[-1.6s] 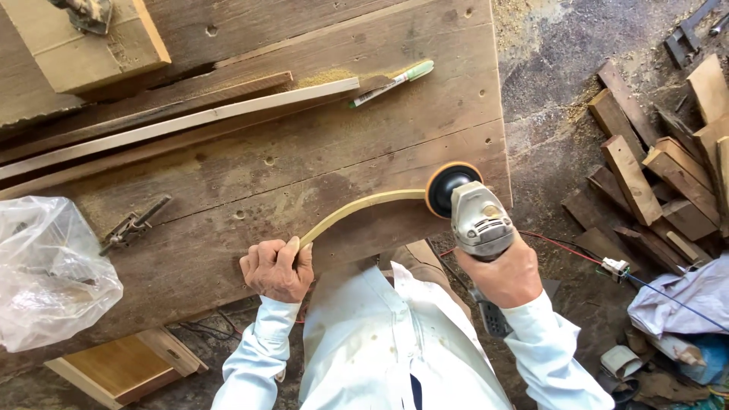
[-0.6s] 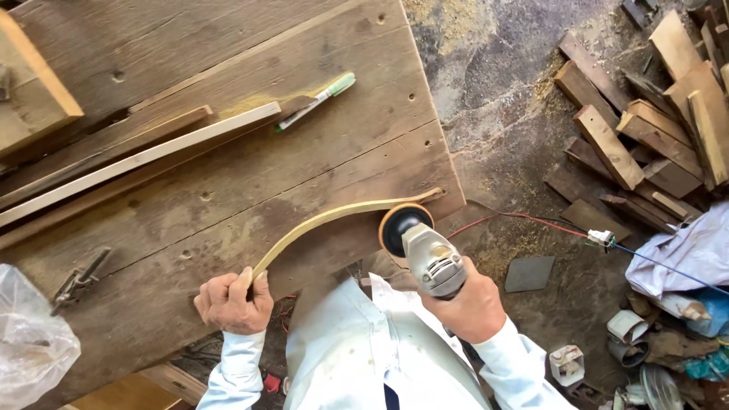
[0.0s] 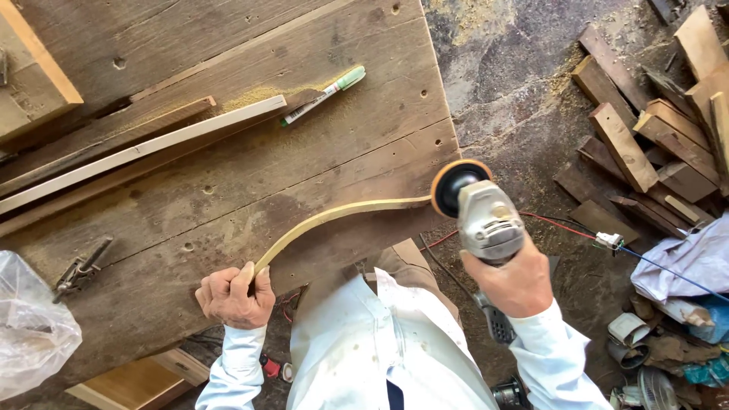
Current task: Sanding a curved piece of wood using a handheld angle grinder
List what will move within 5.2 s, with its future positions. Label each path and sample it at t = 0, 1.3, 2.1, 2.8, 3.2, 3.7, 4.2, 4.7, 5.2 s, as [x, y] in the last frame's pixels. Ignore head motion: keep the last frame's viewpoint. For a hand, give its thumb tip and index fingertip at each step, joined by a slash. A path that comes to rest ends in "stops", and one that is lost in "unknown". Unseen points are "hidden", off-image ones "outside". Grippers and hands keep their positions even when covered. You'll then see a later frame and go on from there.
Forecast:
angle grinder with orange sanding disc: [490, 230] [377, 248] [455, 233] [401, 241] [514, 247] [557, 278] [556, 279] [470, 250] [441, 226]
thin curved wood strip: [339, 212] [312, 219] [335, 212] [319, 218] [328, 217] [311, 252] [319, 237] [336, 210] [331, 212]
left hand: [266, 267]/[253, 265] [259, 269]/[252, 266] [266, 267]/[256, 267] [260, 268]/[251, 266] [263, 271]/[253, 269] [226, 286]/[219, 291] [237, 282]/[226, 281] [273, 270]/[265, 267] [270, 268]/[262, 268]
right hand: [462, 246]/[491, 239] [366, 283]/[401, 260] [434, 258]/[468, 244] [390, 276]/[427, 250] [484, 272]/[524, 255] [527, 286]/[547, 275] [523, 288]/[543, 275] [434, 276]/[470, 259] [415, 250]/[449, 231]

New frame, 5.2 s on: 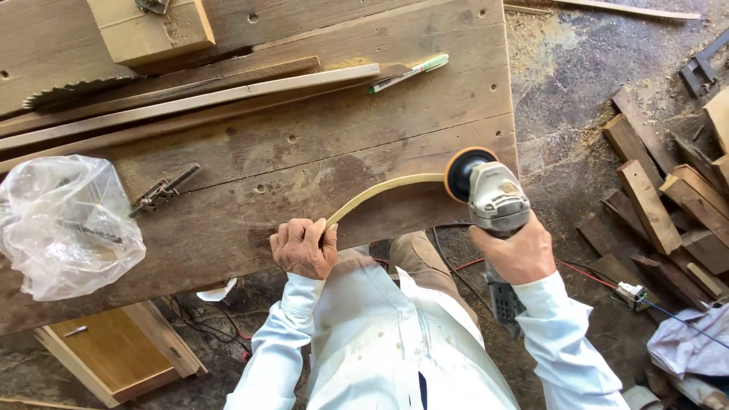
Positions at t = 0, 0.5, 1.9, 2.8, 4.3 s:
angle grinder with orange sanding disc: [497, 210] [442, 198] [446, 206] [483, 210] [517, 211]
right hand: [470, 227]/[502, 219] [422, 222]/[458, 210] [432, 234]/[466, 220] [454, 232]/[491, 224] [492, 229]/[523, 224]

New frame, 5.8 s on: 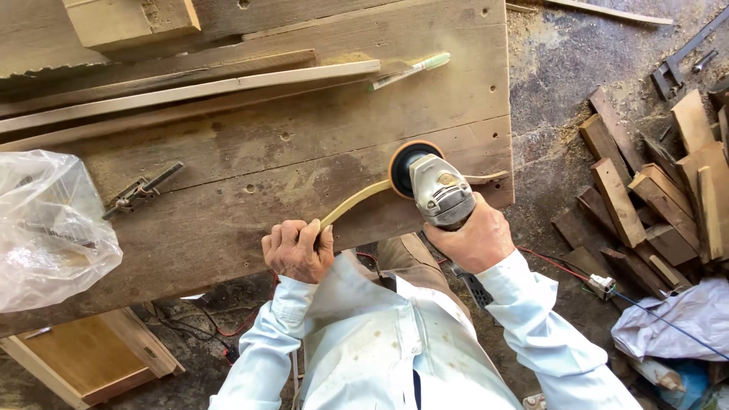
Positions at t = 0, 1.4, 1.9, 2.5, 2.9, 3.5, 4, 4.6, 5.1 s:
angle grinder with orange sanding disc: [442, 198] [577, 232] [598, 280] [596, 278] [600, 279] [591, 284] [589, 281] [397, 228] [462, 220]
thin curved wood strip: [379, 187] [401, 182] [390, 184] [404, 192] [386, 209] [392, 233] [397, 201] [404, 185] [391, 186]
left hand: [328, 227]/[319, 225] [330, 229]/[320, 227] [317, 222]/[308, 224] [323, 234]/[314, 228] [317, 233]/[307, 233] [315, 243]/[305, 245] [320, 232]/[312, 228] [324, 227]/[313, 220] [323, 226]/[314, 222]
right hand: [423, 226]/[459, 210] [546, 247]/[572, 244] [574, 280]/[578, 279] [572, 275]/[580, 272] [573, 275]/[580, 277] [564, 282]/[569, 281] [561, 281]/[578, 272] [390, 260]/[422, 238] [441, 244]/[474, 229]

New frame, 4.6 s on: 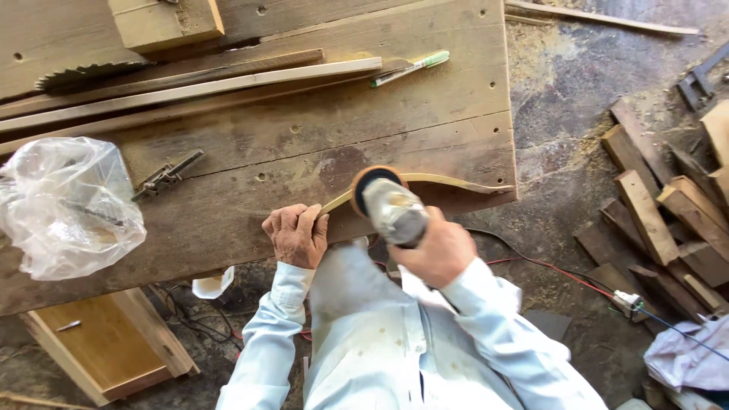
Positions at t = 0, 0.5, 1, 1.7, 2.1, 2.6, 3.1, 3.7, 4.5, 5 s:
angle grinder with orange sanding disc: [398, 218] [463, 212] [491, 210] [392, 207] [420, 212] [474, 223] [536, 232] [471, 203] [372, 210] [429, 217]
thin curved wood strip: [406, 177] [393, 178] [389, 179] [403, 176] [375, 184] [401, 177] [401, 178] [394, 178] [387, 176] [381, 181]
left hand: [328, 215]/[318, 209] [327, 214]/[319, 210] [324, 213]/[319, 211] [322, 216]/[318, 211] [323, 217]/[321, 212] [324, 216]/[320, 211] [324, 217]/[320, 212] [323, 216]/[318, 213] [300, 218]/[303, 223] [323, 214]/[318, 212]
right hand: [390, 247]/[423, 229] [442, 234]/[475, 222] [463, 231]/[488, 221] [378, 238]/[416, 222] [405, 242]/[443, 230] [453, 248]/[486, 235] [505, 252]/[531, 245] [444, 221]/[477, 215] [362, 242]/[400, 222] [415, 248]/[451, 232]

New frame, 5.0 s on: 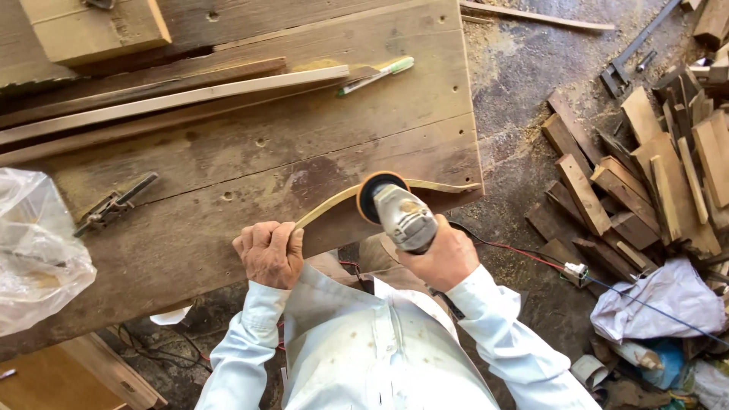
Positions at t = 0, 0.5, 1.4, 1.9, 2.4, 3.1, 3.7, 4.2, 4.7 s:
angle grinder with orange sanding disc: [406, 222] [516, 227] [560, 270] [561, 268] [420, 227] [439, 199] [442, 190] [368, 215] [497, 206]
thin curved wood strip: [355, 190] [376, 185] [370, 166] [375, 165] [369, 176] [369, 178] [364, 178] [378, 172] [371, 175]
left hand: [299, 229]/[293, 228] [308, 230]/[296, 226] [275, 227]/[289, 222] [288, 247]/[289, 237] [298, 244]/[292, 232] stops
right hand: [396, 254]/[427, 234] [491, 252]/[508, 241] [540, 270]/[545, 272] [540, 269]/[545, 271] [403, 255]/[435, 233] [427, 226]/[455, 209] [419, 215]/[444, 200] [361, 250]/[396, 224] [476, 229]/[504, 219]

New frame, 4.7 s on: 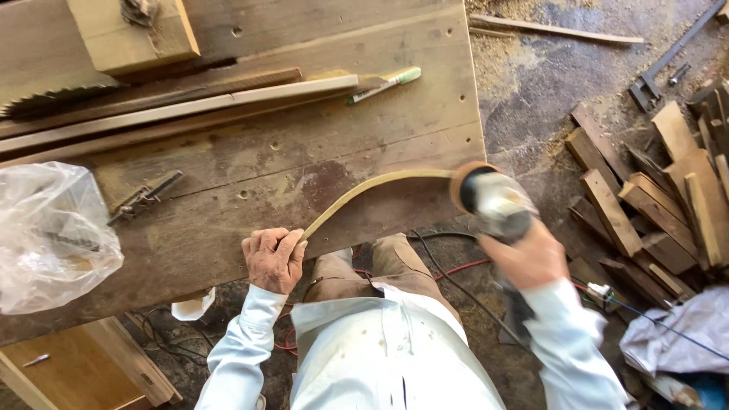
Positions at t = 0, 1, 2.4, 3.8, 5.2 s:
angle grinder with orange sanding disc: [502, 214] [579, 301] [646, 165] [533, 141] [541, 130]
thin curved wood strip: [377, 180] [407, 175] [498, 83] [504, 31] [500, 36]
left hand: [305, 242]/[301, 233] [335, 223]/[340, 214] [472, 33]/[457, 23] [490, 1]/outside [485, 10]/outside
right hand: [479, 236]/[509, 227] [560, 299]/[561, 296] [650, 162]/[618, 165] [535, 131]/[510, 145] [533, 121]/[523, 142]

